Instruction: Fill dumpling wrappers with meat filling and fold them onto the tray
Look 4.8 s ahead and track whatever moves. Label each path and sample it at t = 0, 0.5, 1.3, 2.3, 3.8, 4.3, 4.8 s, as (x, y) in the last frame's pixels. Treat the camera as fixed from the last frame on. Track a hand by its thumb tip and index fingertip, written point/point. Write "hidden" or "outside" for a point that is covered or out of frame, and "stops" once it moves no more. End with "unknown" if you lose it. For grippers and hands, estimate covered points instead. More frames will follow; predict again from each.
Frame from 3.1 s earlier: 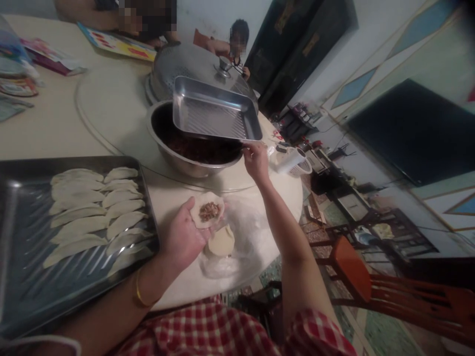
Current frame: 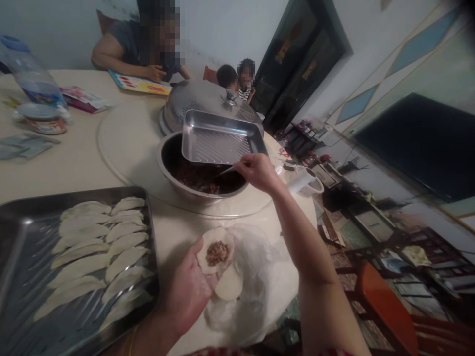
dumpling wrapper with meat filling: (216, 252) (216, 253) (217, 254) (217, 253) (221, 255) (233, 271) (239, 282)
metal spoon: (224, 172) (234, 175) hidden hidden hidden hidden hidden
left hand: (207, 241)/(218, 231) (208, 241)/(219, 233) (208, 242)/(220, 234) (209, 242)/(222, 234) (215, 244)/(227, 235) (236, 280)/(241, 256) (244, 278)/(247, 269)
right hand: (232, 165)/(236, 175) (245, 164)/(248, 173) (248, 165)/(250, 171) (221, 167)/(221, 174) (268, 277)/(261, 269) (279, 299)/(270, 289) (307, 273)/(298, 264)

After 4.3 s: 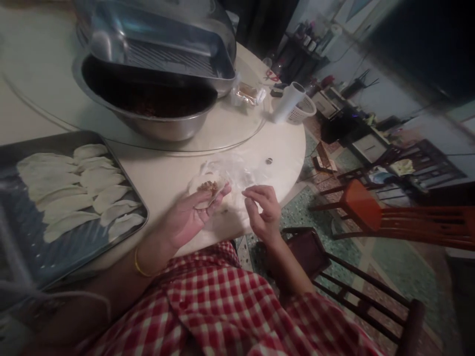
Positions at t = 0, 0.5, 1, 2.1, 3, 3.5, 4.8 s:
dumpling wrapper with meat filling: (206, 189) (212, 194) (211, 200) (213, 202) (221, 204) (209, 199) (211, 195)
left hand: (210, 194)/(214, 177) (217, 192)/(219, 184) (203, 186)/(218, 182) (195, 185)/(216, 179) (202, 185)/(222, 178) (193, 183)/(231, 178) (179, 175)/(213, 172)
right hand: (249, 199)/(240, 194) (280, 181)/(274, 178) (267, 170)/(262, 167) (238, 229)/(228, 201) (247, 195)/(236, 179) (199, 237)/(196, 204) (259, 169)/(256, 174)

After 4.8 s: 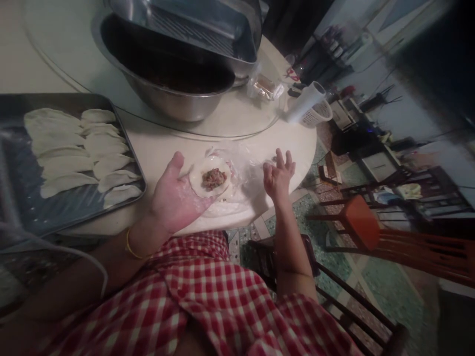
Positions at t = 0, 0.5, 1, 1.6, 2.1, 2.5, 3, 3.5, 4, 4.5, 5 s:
dumpling wrapper with meat filling: (212, 179) (211, 178) (212, 183) (225, 204) (224, 199) (209, 181) (213, 185) (217, 192) (210, 184) (212, 187) (211, 183)
left hand: (184, 152)/(218, 157) (184, 153)/(217, 154) (188, 158)/(225, 158) (208, 169)/(239, 175) (208, 168)/(234, 170) (191, 156)/(227, 160) (200, 167)/(223, 165) (209, 173)/(228, 170) (204, 167)/(219, 166) (205, 166)/(223, 165) (199, 164)/(222, 163)
right hand: (265, 163)/(260, 169) (225, 215)/(222, 189) (205, 228)/(205, 199) (249, 189)/(223, 183) (232, 184)/(224, 173) (193, 222)/(194, 186) (232, 205)/(229, 195) (234, 203)/(231, 202) (257, 190)/(260, 214) (256, 199)/(255, 205) (234, 206)/(231, 208)

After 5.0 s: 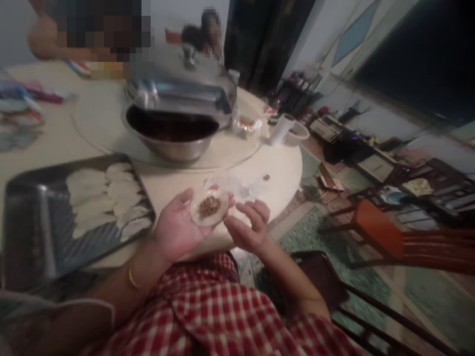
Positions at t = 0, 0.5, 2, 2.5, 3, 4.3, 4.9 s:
dumpling wrapper with meat filling: (209, 207) (210, 210) (211, 224) (213, 218) (212, 214) (208, 208) (207, 214)
left hand: (196, 193)/(216, 190) (196, 191)/(217, 191) (216, 215)/(219, 211) (216, 210)/(220, 211) (216, 206)/(213, 210) (203, 202)/(208, 198) (207, 209)/(209, 212)
right hand: (229, 223)/(225, 224) (224, 222)/(222, 222) (212, 239)/(211, 245) (216, 222)/(213, 219) (217, 216)/(216, 214) (216, 207)/(209, 205) (215, 211)/(210, 212)

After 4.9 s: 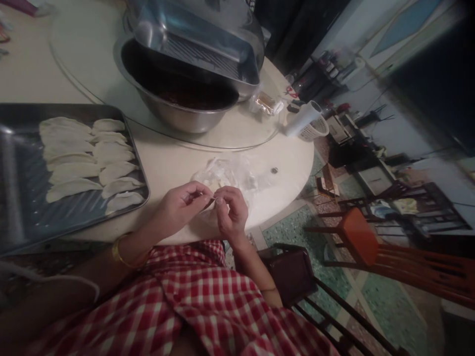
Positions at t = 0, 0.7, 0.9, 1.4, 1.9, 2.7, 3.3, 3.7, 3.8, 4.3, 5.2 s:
dumpling wrapper with meat filling: (210, 201) (209, 200) (208, 199) (207, 200) (205, 200) (208, 204) (205, 209) (204, 209) (204, 210) (202, 211) (198, 209)
left hand: (211, 196)/(212, 198) (210, 197)/(208, 197) (212, 200)/(210, 198) (206, 197)/(207, 197) (213, 202)/(209, 195) (200, 200)/(203, 195) (201, 205)/(202, 209) (198, 209)/(202, 212) (197, 209)/(201, 212) (201, 209)/(200, 210) (197, 209)/(197, 210)
right hand: (220, 200)/(213, 200) (218, 201)/(210, 198) (222, 200)/(213, 199) (219, 198)/(211, 198) (218, 196)/(211, 197) (212, 209)/(211, 199) (209, 211)/(206, 203) (206, 213)/(203, 205) (205, 214)/(203, 206) (202, 216)/(203, 212) (206, 211)/(199, 208)

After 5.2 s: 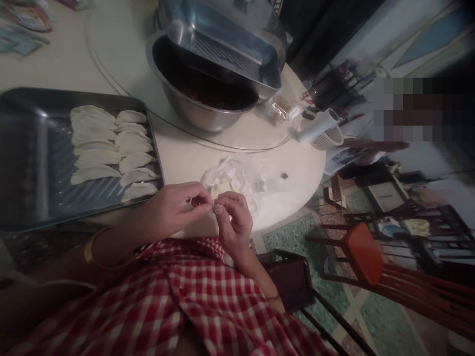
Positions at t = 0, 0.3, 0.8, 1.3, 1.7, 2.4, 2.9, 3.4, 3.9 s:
dumpling wrapper with meat filling: (211, 206) (213, 206) (212, 201) (213, 197) (216, 195) (217, 196) (226, 195) (228, 201) (226, 200)
left hand: (210, 205)/(209, 206) (211, 203)/(208, 206) (210, 201)/(209, 203) (210, 199)/(212, 197) (209, 199)/(212, 192) (216, 200)/(220, 189) (221, 189)/(216, 183) (227, 209)/(222, 206) (229, 205)/(226, 199)
right hand: (218, 209)/(213, 205) (215, 211)/(212, 206) (218, 206)/(216, 202) (216, 208)/(216, 194) (219, 206)/(221, 193) (215, 210)/(220, 185) (234, 205)/(233, 190) (239, 200)/(238, 202) (236, 206)/(229, 204)

